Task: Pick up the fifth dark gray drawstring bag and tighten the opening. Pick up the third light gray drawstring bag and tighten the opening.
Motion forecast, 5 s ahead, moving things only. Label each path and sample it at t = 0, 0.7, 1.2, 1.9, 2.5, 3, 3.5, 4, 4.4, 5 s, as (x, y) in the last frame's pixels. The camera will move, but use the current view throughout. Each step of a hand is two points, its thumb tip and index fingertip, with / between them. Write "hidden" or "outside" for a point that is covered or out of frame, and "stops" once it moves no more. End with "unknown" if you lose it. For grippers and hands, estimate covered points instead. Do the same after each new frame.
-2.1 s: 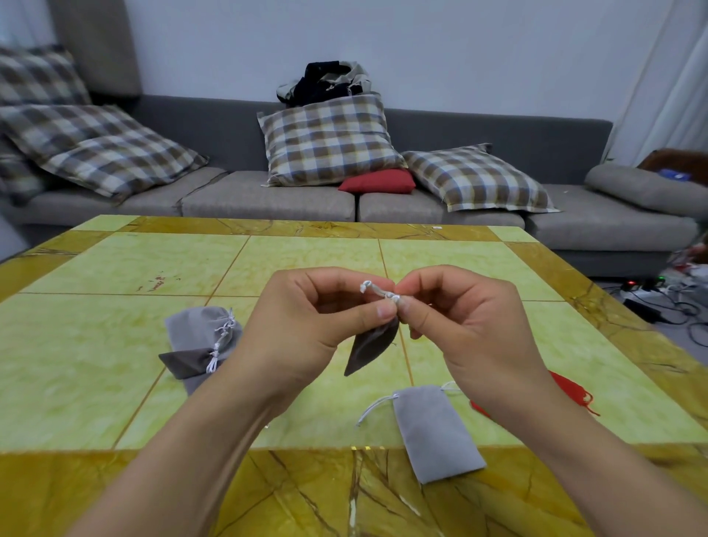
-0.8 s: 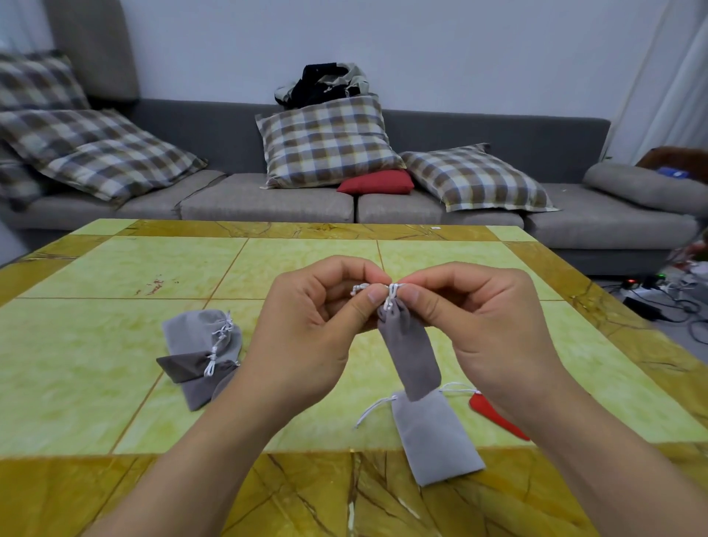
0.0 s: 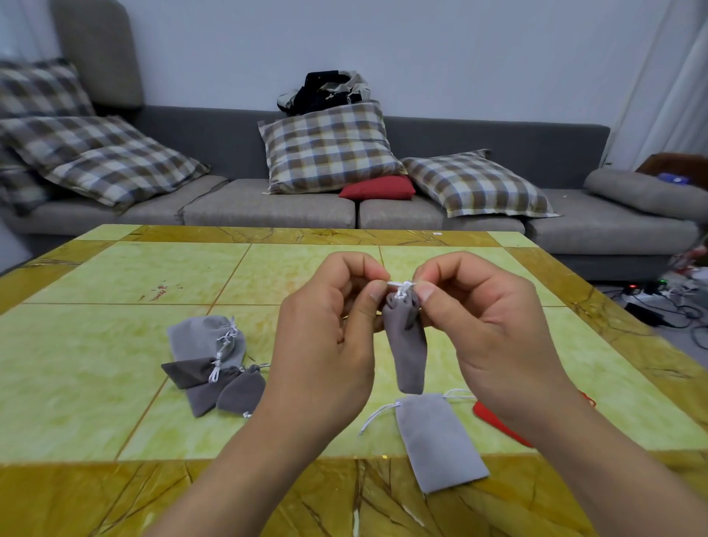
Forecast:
dark gray drawstring bag: (406, 341) (434, 338) (393, 325) (380, 330) (376, 329) (292, 368) (279, 370) stops
light gray drawstring bag: (439, 443) (439, 443) (439, 443) (439, 443) (439, 443) (439, 443) (436, 444) (428, 355) (428, 371) (439, 319)
left hand: (380, 284)/(394, 285) (377, 282)/(389, 284) (391, 287)/(379, 261) (379, 290)/(383, 278) (374, 292)/(377, 282) (306, 355)/(293, 336) (394, 411)/(380, 394) (371, 319)/(378, 343) (383, 301)/(370, 342) (360, 276)/(382, 300)
right hand: (421, 287)/(414, 294) (422, 275)/(416, 288) (405, 292)/(405, 308) (398, 308)/(401, 325) (396, 304)/(390, 316) (439, 368)/(421, 368) (442, 409)/(440, 404) (431, 306)/(426, 337) (442, 270)/(391, 303) (492, 256)/(491, 299)

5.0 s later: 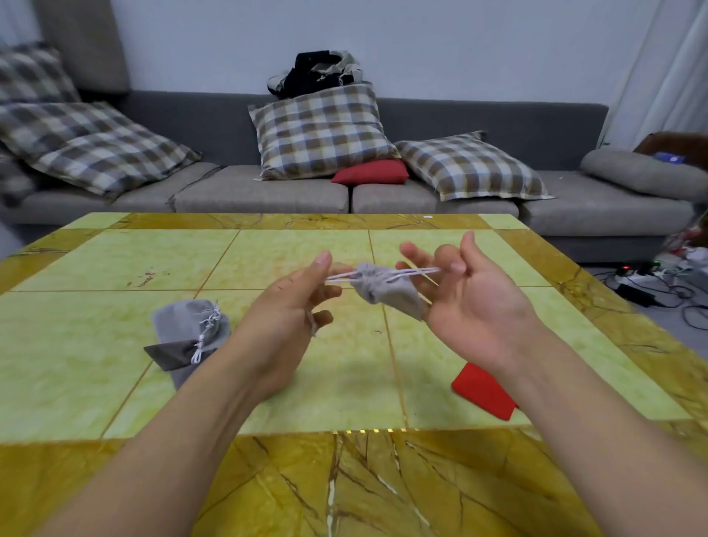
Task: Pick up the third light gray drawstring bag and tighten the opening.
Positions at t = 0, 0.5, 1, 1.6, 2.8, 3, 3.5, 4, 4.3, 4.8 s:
light gray drawstring bag: (391, 290) (353, 329) (373, 375) (361, 427) (372, 381) (373, 386) (361, 372) (350, 381) (351, 366) (355, 296)
left hand: (331, 255)/(354, 279) (350, 257)/(368, 284) (364, 307)/(384, 293) (400, 319)/(404, 337) (372, 301)/(382, 306) (370, 293)/(383, 299) (374, 298)/(379, 291) (363, 293)/(369, 289) (359, 280)/(373, 287) (295, 263)/(309, 265)
right hand: (466, 233)/(461, 275) (438, 230)/(440, 283) (445, 221)/(421, 283) (376, 281)/(392, 352) (371, 319)/(363, 332) (361, 326)/(374, 333) (357, 313)/(349, 323) (370, 289)/(350, 305) (376, 285)/(364, 299) (417, 246)/(434, 278)

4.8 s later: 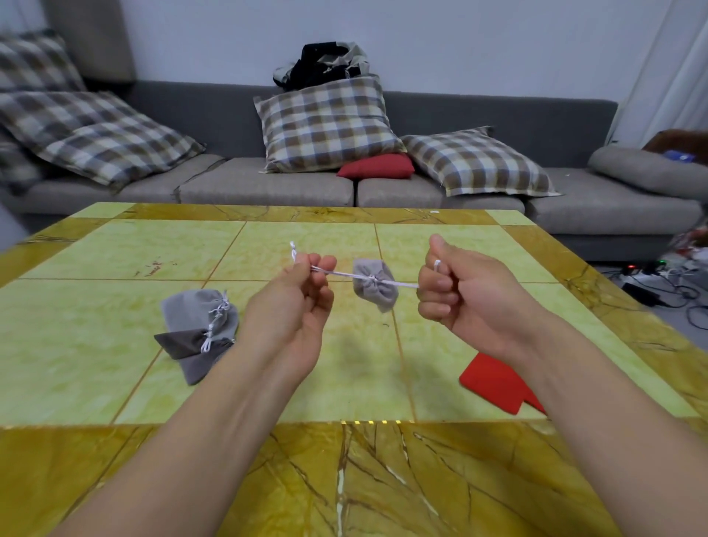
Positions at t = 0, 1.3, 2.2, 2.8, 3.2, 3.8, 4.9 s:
light gray drawstring bag: (375, 285) (372, 334) (402, 374) (384, 369) (365, 371) (374, 376) (410, 380)
left hand: (307, 254)/(322, 256) (381, 297)/(376, 326) (377, 314)/(385, 316) (375, 302)/(378, 295) (375, 306)/(391, 309) (374, 317)/(376, 301) (401, 307)/(399, 263)
right hand: (430, 238)/(447, 270) (376, 304)/(393, 330) (377, 315)/(376, 305) (391, 308)/(385, 302) (379, 318)/(379, 313) (381, 316)/(375, 308) (399, 289)/(393, 285)

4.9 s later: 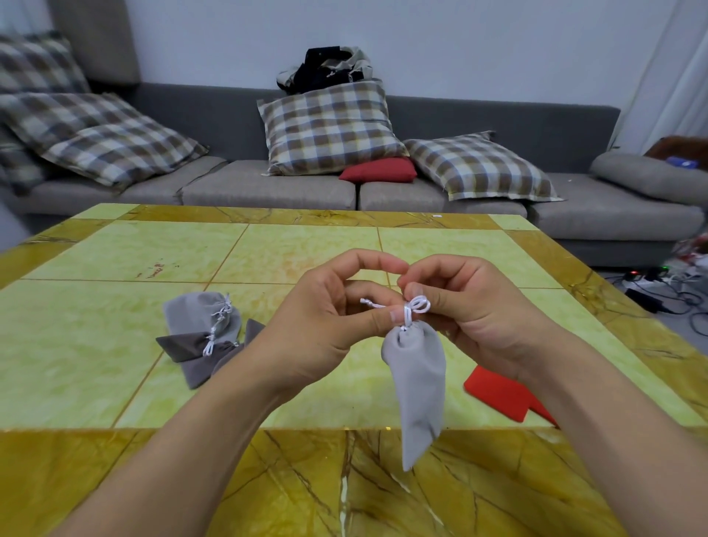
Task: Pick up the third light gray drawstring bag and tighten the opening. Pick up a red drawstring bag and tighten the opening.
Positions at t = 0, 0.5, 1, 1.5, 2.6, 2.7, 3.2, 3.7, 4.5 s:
light gray drawstring bag: (417, 387) (392, 350) (380, 346) (378, 340) (402, 365) (400, 369) (382, 315) (320, 318) (301, 305)
red drawstring bag: (499, 393) (499, 393) (499, 393) (499, 393) (499, 393) (499, 393) (499, 393) (499, 393) (422, 308)
left hand: (408, 313)/(406, 268) (384, 283)/(400, 275) (377, 274)/(389, 266) (373, 273)/(386, 260) (396, 302)/(407, 289) (396, 301)/(405, 297) (351, 266)/(362, 271) (293, 282)/(296, 283) (432, 349)/(401, 316)
right hand: (407, 295)/(400, 291) (403, 290)/(386, 289) (394, 288)/(383, 300) (388, 289)/(379, 297) (394, 286)/(393, 305) (392, 289)/(399, 308) (411, 262)/(418, 289) (434, 305)/(450, 324) (426, 281)/(421, 283)

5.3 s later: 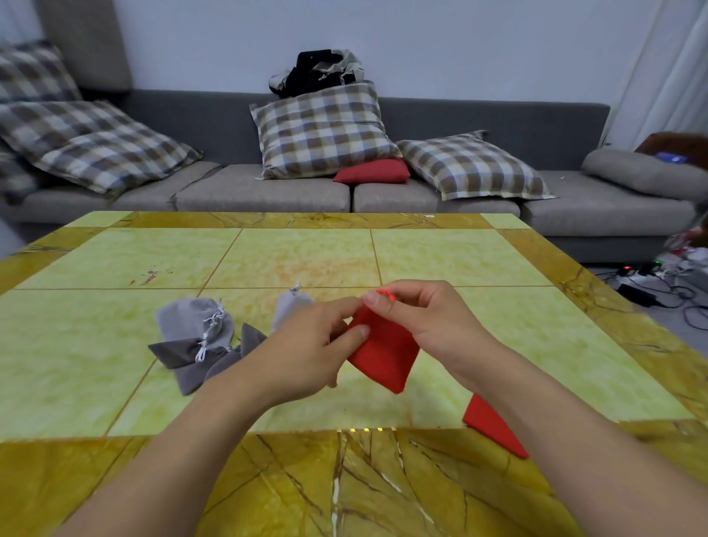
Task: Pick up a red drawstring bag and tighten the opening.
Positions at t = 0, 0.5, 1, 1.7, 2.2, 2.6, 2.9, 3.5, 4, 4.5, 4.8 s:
red drawstring bag: (384, 344) (381, 315) (360, 296) (356, 362) (398, 374) (411, 375) (382, 374) (369, 371) (345, 338) (338, 363) (357, 359)
left hand: (366, 324)/(376, 330) (334, 268)/(327, 307) (292, 233)/(292, 273) (358, 289)/(375, 286) (362, 309)/(381, 297) (385, 316)/(397, 331) (378, 312)/(388, 322) (373, 300)/(380, 306) (371, 305)/(374, 294) (361, 297)/(371, 279) (363, 295)/(373, 264)
right hand: (364, 294)/(361, 307) (419, 258)/(401, 266) (437, 241)/(432, 256) (370, 313)/(398, 345) (362, 321)/(375, 323) (362, 314)/(369, 292) (376, 301)/(369, 292) (369, 305)/(378, 300) (364, 322)/(362, 293) (366, 292)/(358, 300) (372, 290)/(361, 296)

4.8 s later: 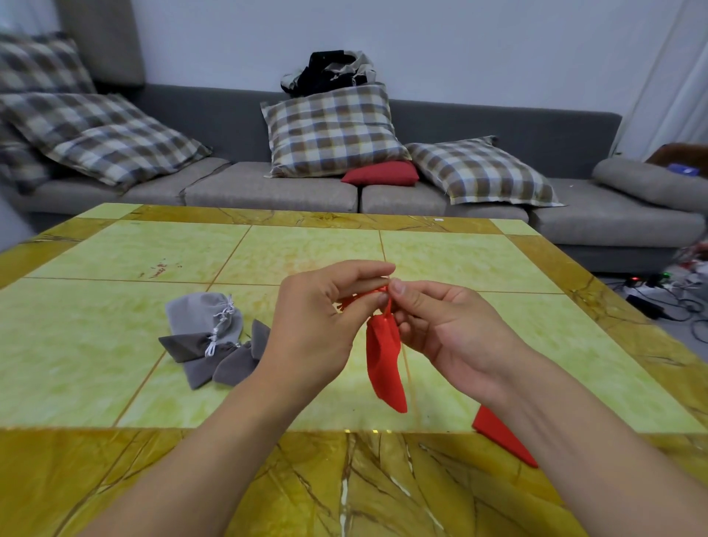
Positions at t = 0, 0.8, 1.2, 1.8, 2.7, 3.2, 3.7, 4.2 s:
red drawstring bag: (385, 359) (403, 321) (368, 343) (367, 340) (390, 368) (397, 362) (380, 377) (419, 379)
left hand: (380, 295)/(391, 264) (363, 293)/(374, 302) (363, 297)/(371, 313) (379, 292)/(391, 310) (387, 312)/(394, 314) (392, 303)/(398, 295) (400, 325)/(390, 290) (406, 327)/(409, 278)
right hand: (390, 290)/(377, 296) (440, 247)/(436, 266) (392, 317)/(397, 306) (387, 313)/(401, 335) (392, 306)/(391, 301) (393, 282)/(394, 289) (380, 327)/(388, 327) (403, 304)/(399, 306)

